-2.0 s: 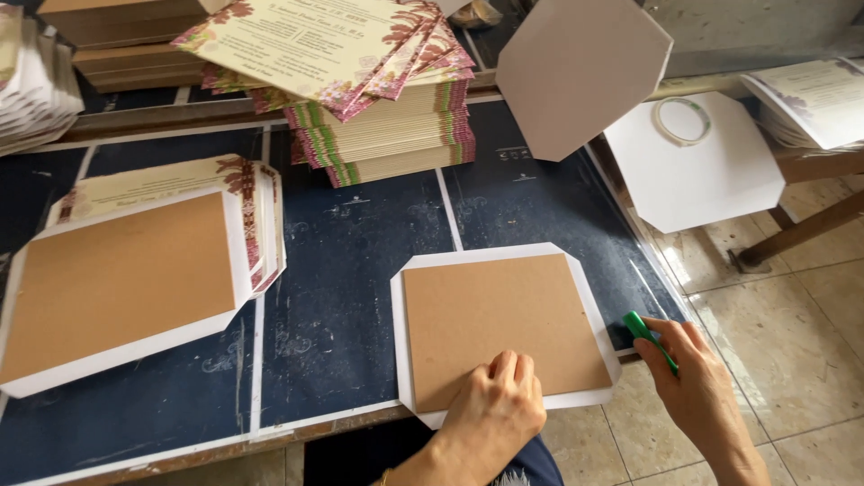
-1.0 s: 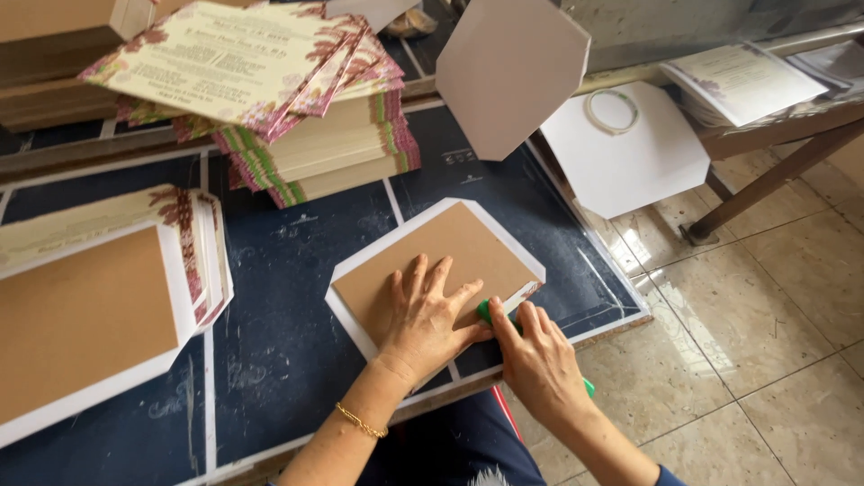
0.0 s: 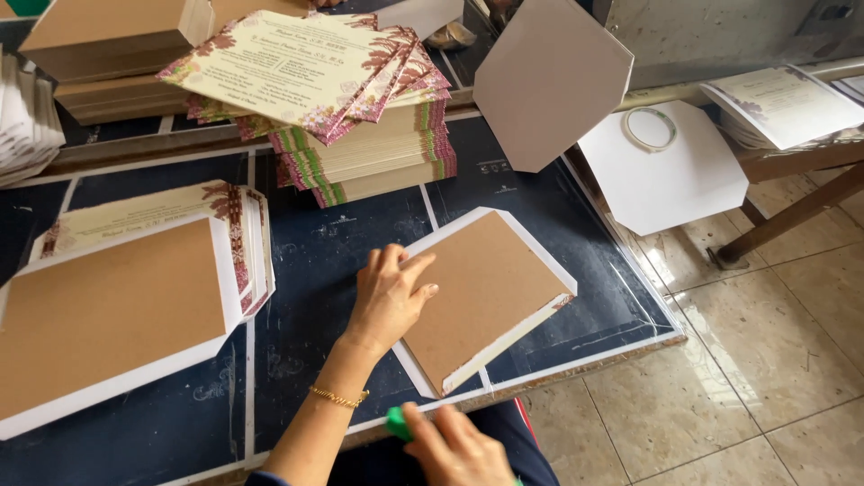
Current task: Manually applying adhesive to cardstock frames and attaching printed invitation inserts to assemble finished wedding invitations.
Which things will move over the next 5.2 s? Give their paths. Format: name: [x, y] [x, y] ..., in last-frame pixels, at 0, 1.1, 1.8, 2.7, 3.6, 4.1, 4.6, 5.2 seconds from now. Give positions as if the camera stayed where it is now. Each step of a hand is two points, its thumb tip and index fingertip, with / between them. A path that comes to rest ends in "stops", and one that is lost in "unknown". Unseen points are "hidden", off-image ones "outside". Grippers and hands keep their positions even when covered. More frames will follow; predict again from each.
green marker: [452, 452] [626, 315] [579, 333] [495, 422] [625, 325] [583, 316] [549, 356] [471, 441]
cardboard-backed floral invitation: [470, 300] [451, 304] [441, 287] [443, 297] [472, 335] [447, 301] stops
left hand: [433, 293]/[433, 262] [521, 370]/[503, 309] [512, 350]/[493, 296] [416, 272]/[424, 252] [504, 399]/[489, 344] [503, 353]/[478, 297] [451, 387]/[452, 331] [497, 301]/[498, 279]
right hand: [411, 440]/[412, 404] [595, 326]/[599, 305] [540, 323]/[532, 298] [452, 414]/[454, 370] [576, 328]/[597, 313] [539, 307]/[537, 282] [532, 345]/[513, 303] [439, 433]/[418, 386]

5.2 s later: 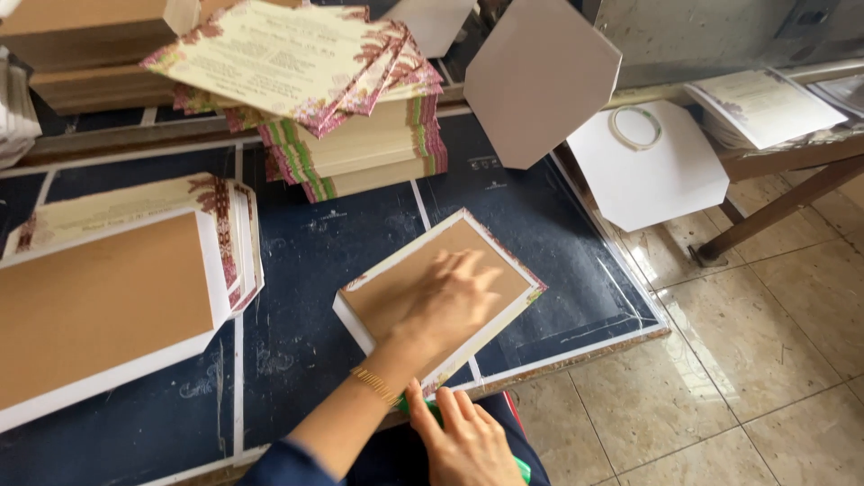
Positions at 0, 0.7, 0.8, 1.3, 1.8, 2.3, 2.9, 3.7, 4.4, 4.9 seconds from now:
green marker: [464, 435] [515, 442] [532, 411] [596, 410] [585, 378] [615, 318] [537, 387] [602, 303] [602, 299] [483, 277]
cardboard-backed floral invitation: [437, 300] [438, 305] [440, 302] [472, 331] [465, 318] [451, 296] [446, 286] [446, 286] [448, 335] [443, 338]
left hand: [490, 296]/[491, 275] [433, 257]/[446, 241] [389, 280]/[398, 260] [410, 413]/[419, 368] [472, 403]/[466, 393] [487, 376]/[484, 319] [479, 357]/[474, 308] [485, 369]/[469, 349] [379, 395]/[316, 343] [403, 364]/[385, 309]
right hand: [433, 427]/[412, 381] [486, 423]/[474, 390] [515, 408]/[506, 373] [561, 410]/[542, 374] [552, 385]/[539, 366] [562, 319]/[573, 296] [534, 382]/[502, 334] [572, 298]/[581, 279] [587, 309]/[585, 293] [442, 269]/[446, 257]

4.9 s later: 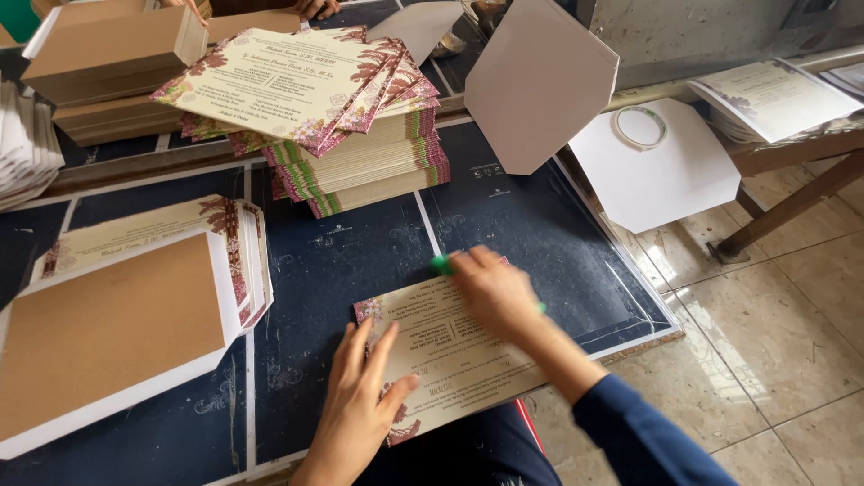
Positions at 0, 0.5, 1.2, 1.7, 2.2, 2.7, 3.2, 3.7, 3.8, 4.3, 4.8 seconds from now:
green marker: [489, 285] [620, 315] [612, 292] [615, 292] [614, 333] [552, 346] [554, 334] [487, 441] [533, 429] [606, 370] [569, 347]
cardboard-backed floral invitation: [450, 348] [471, 370] [289, 76] stops
cardboard-backed floral invitation: [108, 335] [108, 335] [108, 335] [169, 366] [422, 294] [424, 297] [420, 305] [432, 310] [439, 318] [465, 336] [448, 301]
left hand: [412, 375]/[392, 321] [444, 349]/[408, 311] [219, 209]/[211, 217] [277, 340]/[278, 336] [508, 342]/[496, 322] [497, 348]/[482, 296] [462, 377]/[452, 326] [384, 293]/[377, 260] [388, 309]/[372, 276] [500, 422]/[484, 388] [515, 334]/[486, 280]
right hand: [447, 279]/[452, 267] [580, 307]/[579, 289] [578, 270]/[592, 261] [579, 268]/[593, 260] [578, 318]/[572, 289] [518, 339]/[507, 305] [523, 332]/[506, 303] [443, 436]/[444, 395] [484, 432]/[489, 386] [563, 397]/[560, 365] [535, 327]/[535, 307]

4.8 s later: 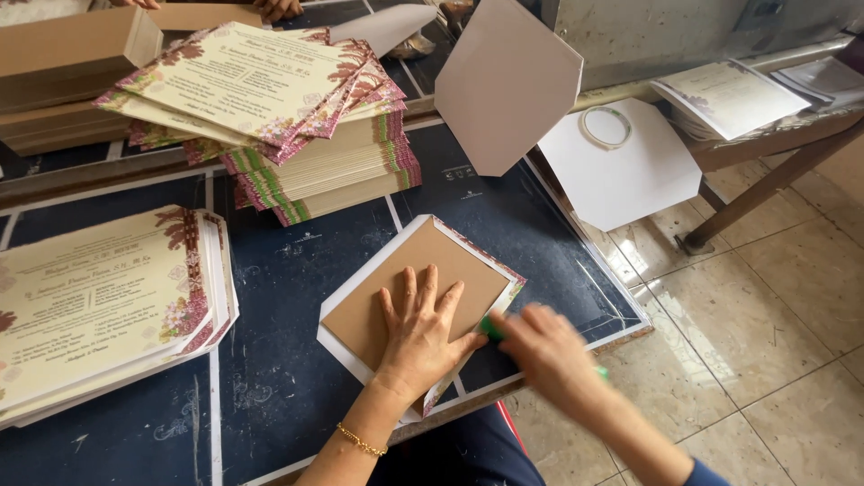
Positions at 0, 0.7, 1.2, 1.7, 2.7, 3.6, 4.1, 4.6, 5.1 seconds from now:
green marker: [543, 350] [539, 323] [509, 442] [536, 436] [535, 339] [498, 431] [588, 371] [575, 335] [487, 413]
cardboard-backed floral invitation: [419, 311] [410, 324] [426, 338] [414, 357] [397, 309] [406, 315] [447, 351] [419, 310] [418, 306]
left hand: [489, 340]/[459, 286] [414, 379]/[419, 338] [376, 345]/[367, 310] [433, 425]/[431, 423] [443, 396]/[434, 333] [351, 294]/[350, 268] [467, 436]/[450, 409] [474, 351]/[440, 287] [428, 397]/[422, 332]
right hand: [509, 331]/[508, 311] [512, 315]/[508, 288] [455, 450]/[455, 406] [494, 428]/[499, 415] [500, 326]/[490, 300] [443, 438]/[451, 383] [536, 392]/[541, 366] [531, 319]/[525, 298] [475, 398]/[440, 357]

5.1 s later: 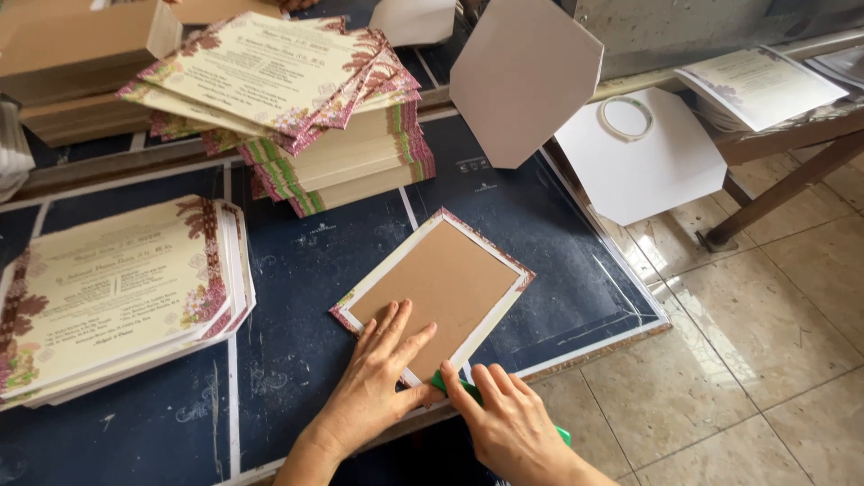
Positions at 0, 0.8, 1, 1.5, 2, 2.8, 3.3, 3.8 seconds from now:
green marker: [499, 408] [488, 426] [508, 462] [403, 301] [588, 360] [555, 252] stops
cardboard-backed floral invitation: [432, 300] [452, 281] [461, 315] [460, 322] [456, 313] [464, 336] [236, 73] [236, 73]
left hand: [441, 390]/[435, 325] [397, 273]/[396, 280] [440, 380]/[434, 366] [415, 440]/[413, 423] [423, 361]/[392, 301] [402, 364]/[395, 334] [135, 142]/[84, 138] [224, 272]/[204, 269]
right hand: [488, 393]/[453, 351] [445, 419]/[435, 388] [471, 444]/[456, 424] [371, 308]/[358, 294] [547, 347]/[533, 324] [521, 229]/[534, 223] stops

